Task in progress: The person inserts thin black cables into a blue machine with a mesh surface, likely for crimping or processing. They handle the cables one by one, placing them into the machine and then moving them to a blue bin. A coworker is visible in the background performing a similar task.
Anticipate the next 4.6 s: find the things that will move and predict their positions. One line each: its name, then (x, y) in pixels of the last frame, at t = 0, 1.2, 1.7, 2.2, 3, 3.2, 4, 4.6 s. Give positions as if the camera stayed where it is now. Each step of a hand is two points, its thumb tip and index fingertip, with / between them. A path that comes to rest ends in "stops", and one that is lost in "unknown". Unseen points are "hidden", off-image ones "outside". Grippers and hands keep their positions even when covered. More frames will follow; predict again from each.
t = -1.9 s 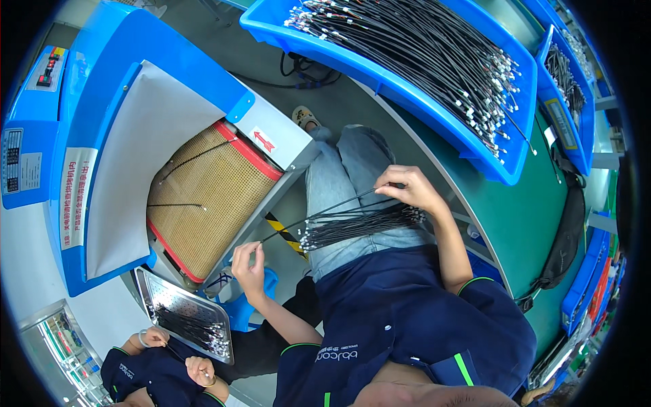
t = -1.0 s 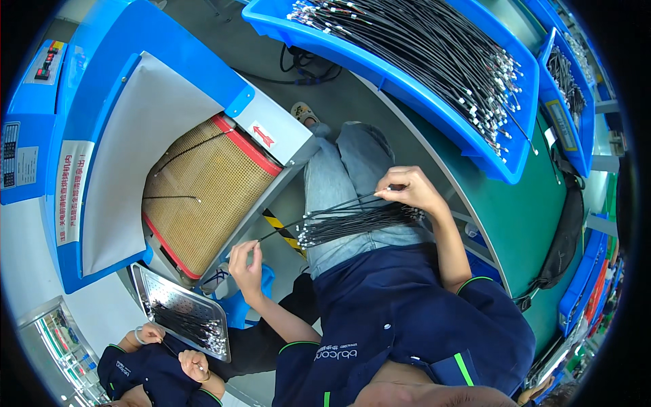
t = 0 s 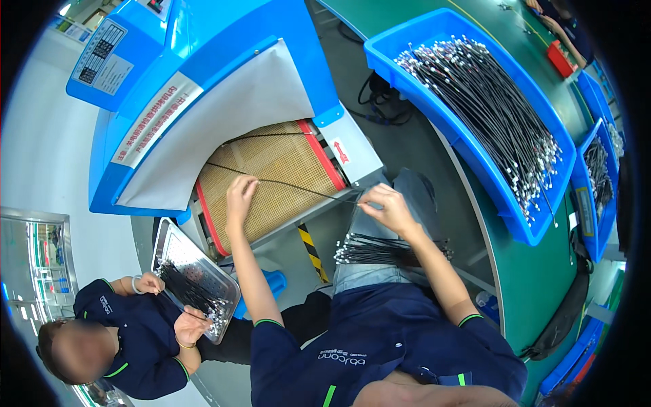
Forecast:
thin black cable: (297, 187) (306, 158) stops
thin black cable: hidden hidden (395, 237) (418, 221) (414, 214) (412, 214) (402, 215) (401, 216)
left hand: (256, 182)/(254, 179) (342, 232)/(343, 223) (352, 240)/(353, 229) (369, 236)/(365, 223) (388, 245)/(388, 235) (366, 227)/(364, 217) (357, 231)/(355, 222) (353, 231)/(352, 227)
right hand: (363, 206)/(364, 202) (397, 246)/(400, 242) (402, 237)/(404, 235) (423, 224)/(424, 222) (419, 218)/(419, 213) (419, 217)/(418, 213) (414, 218)/(411, 211) (412, 219)/(410, 213)

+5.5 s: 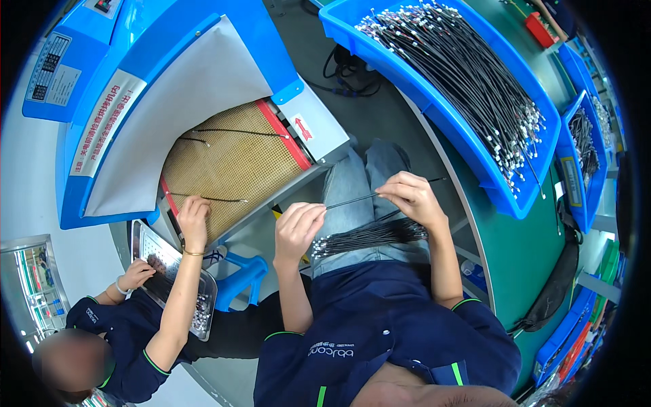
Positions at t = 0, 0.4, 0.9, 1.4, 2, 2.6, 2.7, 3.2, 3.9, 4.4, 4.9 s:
thin black cable: (370, 195) (368, 195) (360, 195) (340, 202) (316, 199) (309, 201) (309, 202) (302, 201) (235, 169) (240, 163) (244, 148)
left hand: (322, 212)/(320, 209) (312, 209)/(308, 205) (313, 208)/(308, 201) (322, 205)/(322, 196) (292, 208)/(291, 200) (289, 207)/(289, 199) (290, 207)/(289, 199) (283, 205)/(282, 197) (224, 166)/(220, 165) (228, 154)/(222, 160) (242, 165)/(237, 166)
right hand: (382, 198)/(380, 192) (385, 199)/(380, 191) (372, 200)/(372, 193) (361, 205)/(363, 199) (374, 198)/(375, 194) (373, 208)/(374, 202) (373, 209)/(374, 203) (370, 209)/(371, 195) (374, 211)/(374, 200) (370, 217)/(372, 210) (371, 227)/(371, 219)

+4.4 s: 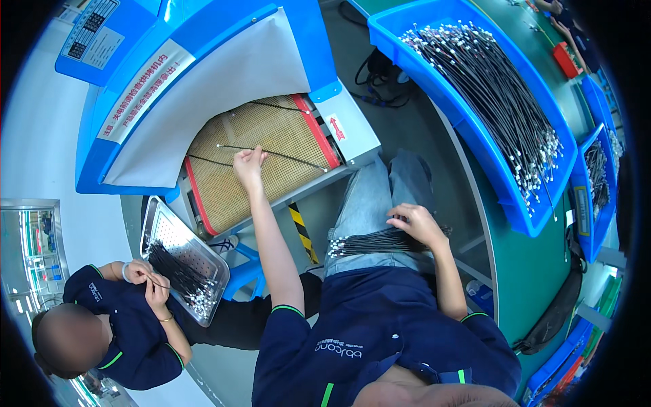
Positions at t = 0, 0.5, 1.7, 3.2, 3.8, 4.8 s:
thin black cable: (273, 153) (289, 129) stops
thin black cable: hidden hidden (402, 218) (390, 215) (389, 202) (354, 206)
left hand: (257, 145)/(250, 149) (272, 157)/(266, 157) (355, 225)/(356, 218) (346, 219)/(346, 215) (324, 206)/(314, 192) (331, 208)/(333, 203)
right hand: (390, 222)/(392, 216) (388, 233)/(389, 226) (380, 224)/(379, 218) (391, 220)/(389, 212) (421, 209)/(421, 204) (404, 209)/(405, 203)

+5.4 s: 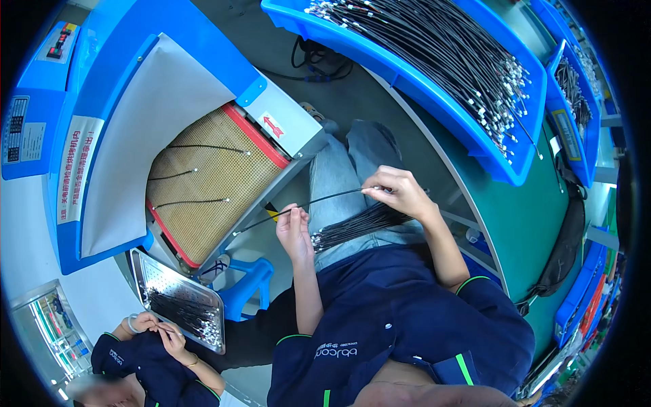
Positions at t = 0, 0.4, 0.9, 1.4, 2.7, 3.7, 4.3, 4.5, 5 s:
thin black cable: (310, 202) (308, 206) (296, 210) (264, 221) (167, 195) (204, 165) stops
thin black cable: hidden hidden hidden hidden hidden hidden (356, 198) (372, 188) (369, 188)
left hand: (292, 209)/(293, 203) (293, 211)/(294, 206) (292, 209)/(293, 204) (296, 203)/(296, 197) (413, 399)/(419, 404) (395, 318)/(410, 326) (308, 225)/(308, 219) (323, 221)/(323, 217) (331, 218)/(330, 214)
right hand: (366, 193)/(367, 187) (367, 201)/(368, 194) (372, 194)/(376, 182) (330, 199)/(333, 191) (242, 166)/(247, 161) (367, 207)/(367, 202) (373, 195)/(371, 189) (354, 212)/(346, 201) (350, 208)/(348, 203)

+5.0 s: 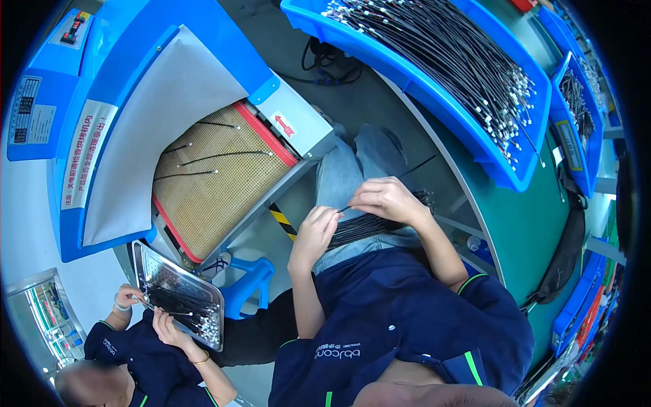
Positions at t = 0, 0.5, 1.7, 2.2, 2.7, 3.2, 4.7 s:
thin black cable: (376, 190) (381, 189) (382, 191) (381, 194) (381, 196) (362, 194) (344, 193)
left hand: (337, 218)/(337, 214) (330, 215)/(326, 209) (333, 216)/(331, 210) (331, 217)/(330, 212) (331, 219)/(329, 214) (305, 214)/(301, 208) (307, 208)/(301, 194)
right hand: (357, 208)/(355, 203) (356, 207)/(355, 201) (353, 209)/(351, 204) (354, 210)/(353, 205) (352, 211)/(352, 207) (371, 197)/(369, 191) (367, 193)/(366, 188)

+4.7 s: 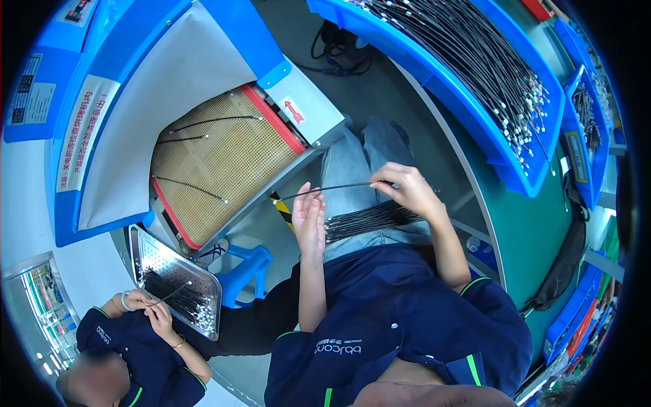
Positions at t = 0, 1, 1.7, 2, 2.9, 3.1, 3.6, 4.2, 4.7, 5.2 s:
thin black cable: (351, 185) (345, 187) (339, 192) (331, 192) (322, 196) (322, 196) (310, 198) (304, 187) (238, 149) (230, 147)
left hand: (311, 198)/(306, 184) (283, 201)/(283, 192) (314, 199)/(313, 193) (301, 200)/(302, 194) unknown

